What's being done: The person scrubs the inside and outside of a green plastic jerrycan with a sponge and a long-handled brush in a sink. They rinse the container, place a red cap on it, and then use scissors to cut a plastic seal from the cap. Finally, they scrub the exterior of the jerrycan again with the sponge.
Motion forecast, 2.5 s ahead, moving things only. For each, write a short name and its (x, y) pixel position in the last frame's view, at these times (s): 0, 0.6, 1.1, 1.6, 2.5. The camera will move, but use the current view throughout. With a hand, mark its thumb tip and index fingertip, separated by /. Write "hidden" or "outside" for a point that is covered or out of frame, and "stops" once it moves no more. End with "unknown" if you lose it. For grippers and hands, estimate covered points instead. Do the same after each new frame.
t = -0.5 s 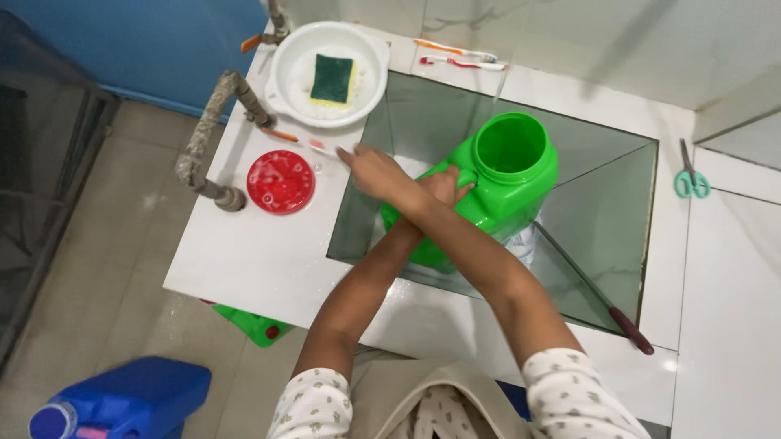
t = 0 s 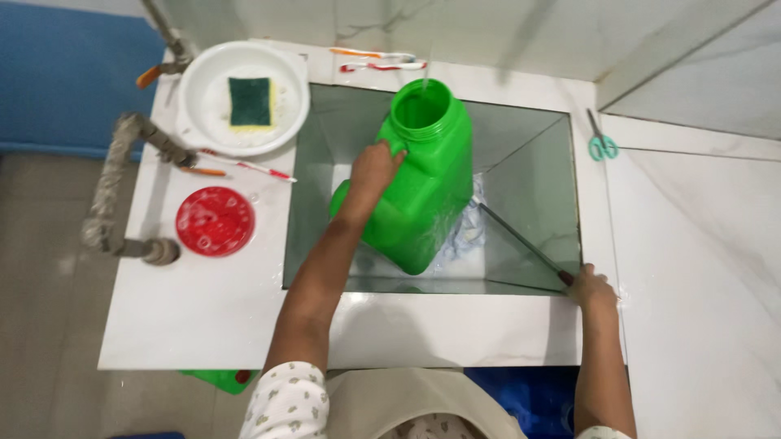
green plastic jerrycan: (412, 183) (421, 173) (428, 179) (441, 184) (433, 214)
long-handled brush with maroon grip: (527, 244) (597, 163) outside (657, 203) (530, 223)
left hand: (405, 153)/(386, 154) (413, 144)/(391, 144) (426, 142)/(404, 139) (451, 152)/(433, 143) (434, 213)/(422, 194)
right hand: (555, 266)/(585, 263) (651, 135)/(645, 155) outside unknown

